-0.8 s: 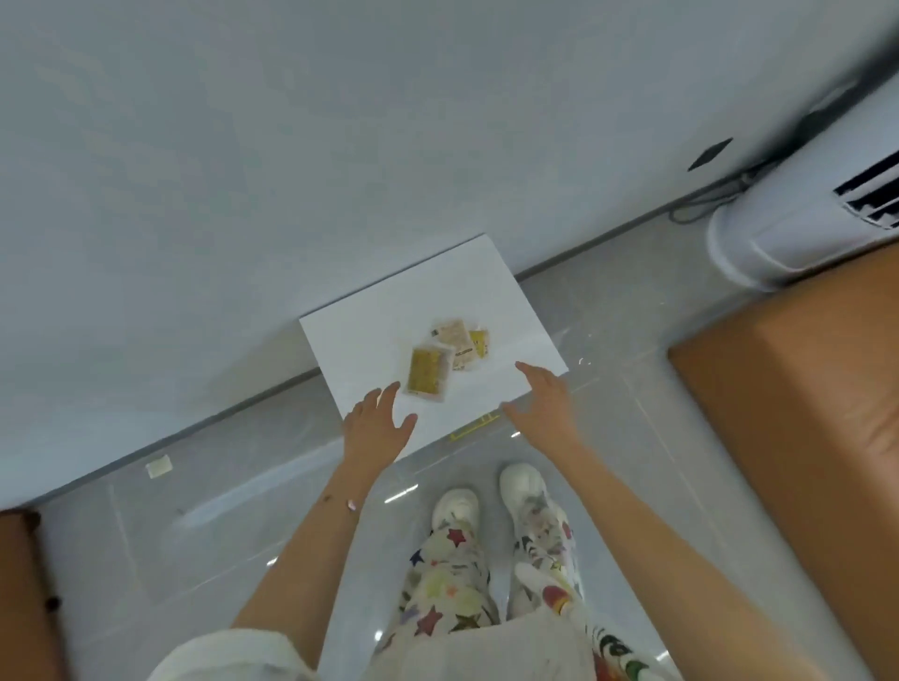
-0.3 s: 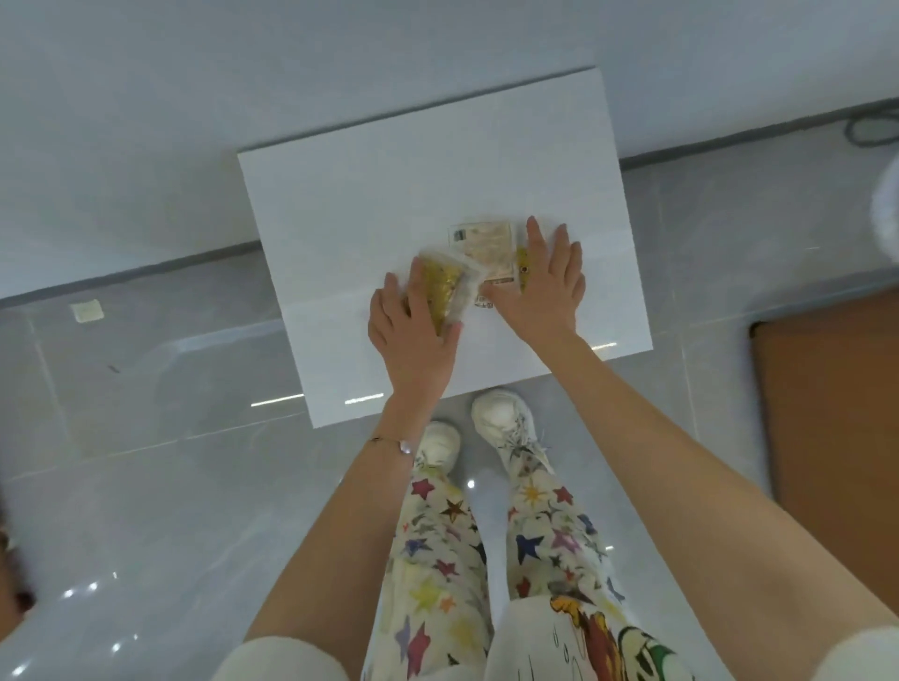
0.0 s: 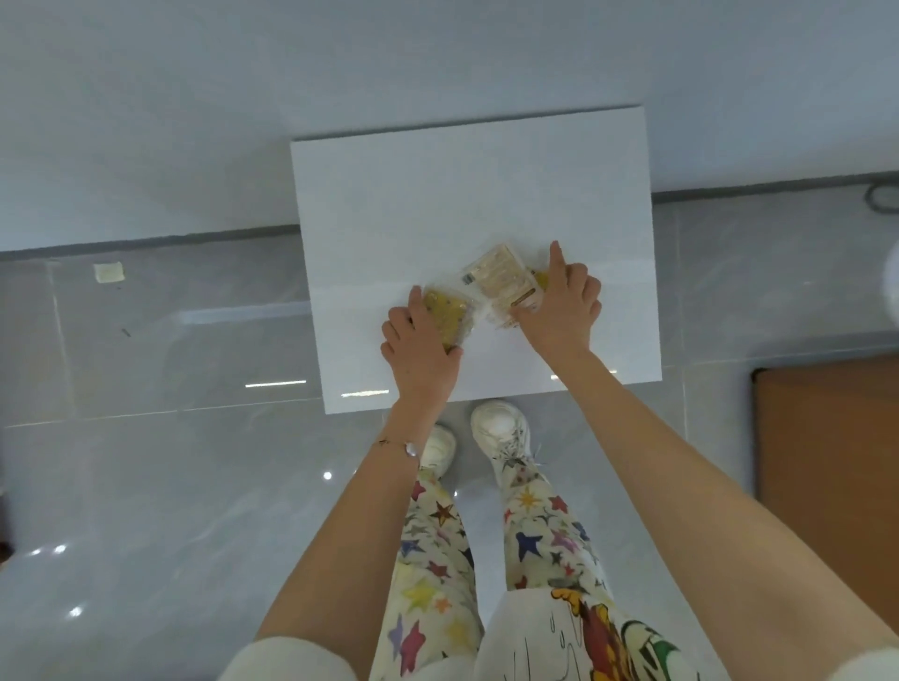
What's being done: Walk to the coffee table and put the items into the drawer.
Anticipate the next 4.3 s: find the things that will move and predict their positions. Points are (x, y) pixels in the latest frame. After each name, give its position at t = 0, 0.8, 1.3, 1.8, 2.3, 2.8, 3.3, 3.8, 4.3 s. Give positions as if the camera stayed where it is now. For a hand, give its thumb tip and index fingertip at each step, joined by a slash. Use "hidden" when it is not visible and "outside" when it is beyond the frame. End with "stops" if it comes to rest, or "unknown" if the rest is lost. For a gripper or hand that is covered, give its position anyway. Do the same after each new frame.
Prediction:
yellow snack packets with white edges: (447, 315) (195, 447) outside outside outside outside outside outside outside
bunch of white and yellow snack packets: (508, 285) (338, 329) outside hidden outside outside outside outside outside
left hand: (460, 347)/(414, 288) (156, 485)/(91, 442) outside unknown
right hand: (514, 305)/(558, 245) (342, 315)/(333, 294) unknown

